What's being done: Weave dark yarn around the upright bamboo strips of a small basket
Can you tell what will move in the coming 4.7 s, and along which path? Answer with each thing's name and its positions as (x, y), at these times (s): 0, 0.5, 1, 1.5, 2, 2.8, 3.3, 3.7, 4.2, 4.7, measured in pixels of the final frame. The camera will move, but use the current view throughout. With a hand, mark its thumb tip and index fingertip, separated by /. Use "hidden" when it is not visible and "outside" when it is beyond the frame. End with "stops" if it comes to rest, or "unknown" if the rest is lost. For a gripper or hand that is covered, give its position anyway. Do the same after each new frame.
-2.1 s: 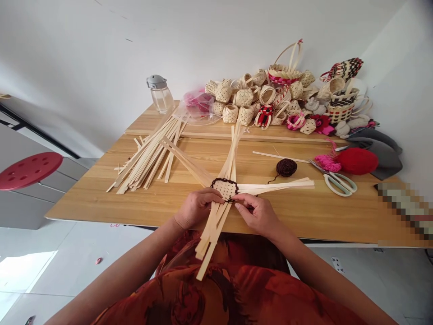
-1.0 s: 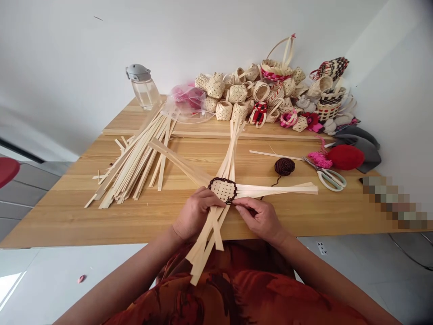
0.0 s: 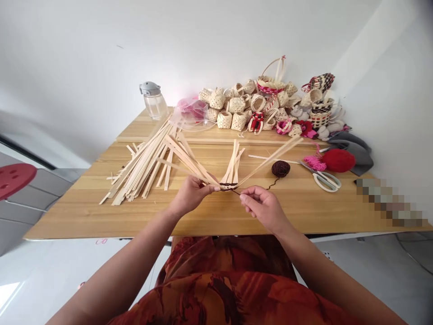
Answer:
unfinished bamboo strip basket: (228, 184) (240, 185) (246, 183) (247, 180) (254, 176) (256, 179) (250, 183) (253, 181) (251, 182) (250, 184)
dark brown yarn ball: (281, 169) (281, 169) (291, 175) (301, 188) (302, 191) stops
left hand: (222, 188)/(220, 187) (225, 173)/(217, 162) (242, 181)/(239, 178) (239, 175)/(235, 177) (233, 163)/(237, 159) (246, 172)/(247, 165) (246, 174)/(241, 165) (253, 181)/(243, 179) (252, 182)/(245, 175) (253, 185)/(244, 179)
right hand: (240, 195)/(242, 196) (257, 184)/(259, 188) (252, 180)/(251, 176) (249, 191)/(255, 169) (262, 178)/(261, 180) (256, 182)/(256, 184) (252, 184)/(254, 187) (251, 185)/(251, 187) (249, 187)/(250, 189) (248, 189)/(247, 190)

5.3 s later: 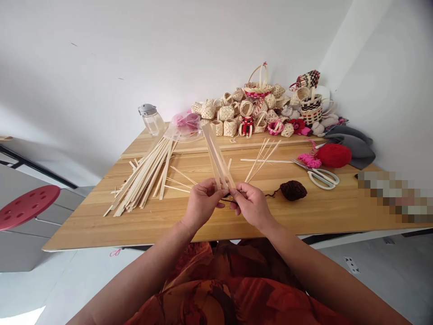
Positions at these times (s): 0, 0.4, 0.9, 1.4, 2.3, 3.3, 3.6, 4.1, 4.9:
unfinished bamboo strip basket: (228, 190) (221, 186) (186, 183) (191, 187) (216, 191) (217, 195) stops
left hand: (231, 190)/(229, 185) (220, 190)/(231, 184) (197, 196)/(212, 183) (209, 198)/(216, 192) (215, 191)/(219, 189) (212, 196)/(215, 196) (210, 195)/(214, 193) (212, 193)/(208, 182) (215, 190)/(211, 194)
right hand: (229, 188)/(230, 196) (231, 195)/(231, 187) (244, 195)/(242, 198) (248, 186)/(250, 190) (224, 196)/(222, 196) (227, 199)/(223, 198) (224, 195)/(226, 200) (225, 195)/(225, 200) (229, 198)/(223, 199)

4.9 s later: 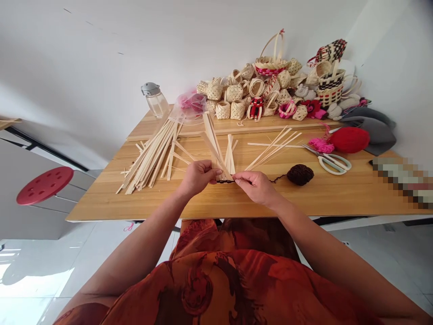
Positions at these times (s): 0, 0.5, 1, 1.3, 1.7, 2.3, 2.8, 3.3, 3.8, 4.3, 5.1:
unfinished bamboo strip basket: (226, 177) (236, 168) (239, 168) (236, 173) (227, 170) (232, 171) (237, 172) (235, 161) (238, 159) (241, 165) (244, 170)
left hand: (222, 171)/(218, 175) (218, 159)/(223, 156) (227, 168)/(234, 159) (227, 175)/(231, 174) (218, 168)/(214, 174) (217, 168)/(217, 173) (220, 178)/(220, 169) (224, 169)/(226, 163) (228, 164)/(229, 166) (230, 160)/(246, 153) (241, 167)/(240, 169)
right hand: (236, 179)/(229, 181) (246, 171)/(246, 173) (249, 168)/(248, 172) (243, 173)/(242, 178) (242, 174)/(241, 170) (249, 167)/(258, 161) (249, 162)/(254, 167) (240, 178)/(243, 166) (244, 176)/(243, 171) (247, 170)/(249, 167) (248, 168)/(249, 169)

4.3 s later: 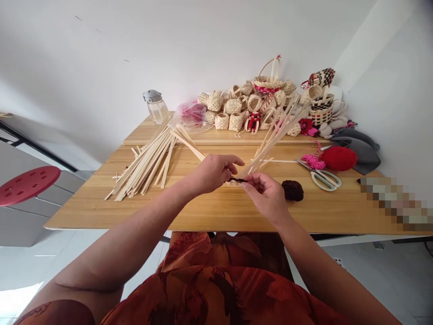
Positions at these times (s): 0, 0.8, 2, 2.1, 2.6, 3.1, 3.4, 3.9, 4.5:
unfinished bamboo strip basket: (237, 178) (240, 183) (240, 181) (239, 181) (239, 183) (237, 182) (237, 183) (238, 184) (212, 160)
left hand: (226, 172)/(243, 166) (237, 179)/(236, 182) (235, 184)/(234, 174) (235, 184)/(235, 173) (235, 185)/(238, 178) (233, 185)/(235, 177) (232, 188)/(235, 180) (230, 194)/(242, 181) (215, 179)/(234, 172)
right hand: (243, 183)/(245, 180) (244, 181)/(245, 182) (246, 182)/(246, 181) (247, 181)/(247, 182) (242, 178)/(247, 185) (244, 179)/(243, 181) (244, 180)/(243, 183) (247, 180)/(241, 179) (251, 188)/(247, 177)

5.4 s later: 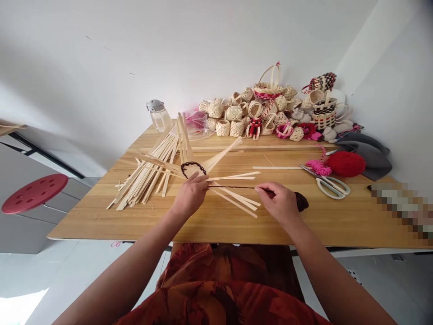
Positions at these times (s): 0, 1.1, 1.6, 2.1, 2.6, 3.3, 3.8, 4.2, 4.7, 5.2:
unfinished bamboo strip basket: (194, 171) (211, 193) (216, 198) (216, 198) (219, 197) (225, 199) (225, 201) (225, 201) (227, 199) (228, 195)
left hand: (204, 186)/(213, 182) (206, 195)/(211, 192) (209, 198)/(212, 199) (207, 192)/(209, 187) (210, 193)/(209, 196) (218, 205)/(217, 204) (218, 203)/(215, 205) (220, 209)/(219, 203) (222, 201)/(223, 202) (217, 192)/(215, 196)
right hand: (258, 188)/(256, 189) (223, 197)/(221, 197) (225, 204)/(219, 203) (225, 202)/(227, 205) (229, 201)/(230, 204) (233, 200)/(232, 203) (235, 202)/(233, 204) (233, 203)/(232, 206) (237, 204)/(234, 204) (243, 195)/(248, 193)

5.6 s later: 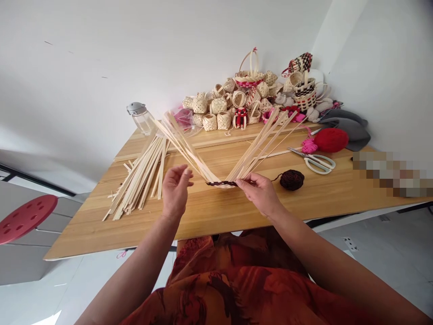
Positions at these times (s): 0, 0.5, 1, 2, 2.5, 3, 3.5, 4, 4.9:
unfinished bamboo strip basket: (222, 182) (217, 186) (217, 184) (215, 184) (211, 172) (175, 174) (194, 178) (210, 182) (211, 196)
left hand: (192, 171)/(188, 168) (207, 182)/(215, 172) (210, 184)/(213, 180) (213, 183)/(217, 182) (206, 186)/(220, 172) (194, 182)/(201, 169) (196, 194)/(217, 183) (207, 207)/(216, 193) (205, 191)/(200, 183)
right hand: (236, 181)/(239, 185) (224, 185)/(227, 190) (217, 184)/(220, 186) (221, 184)/(223, 184) (226, 185)/(223, 179) (239, 191)/(236, 194) (248, 176)/(249, 178) (249, 176)/(253, 179) (220, 196)/(222, 200)

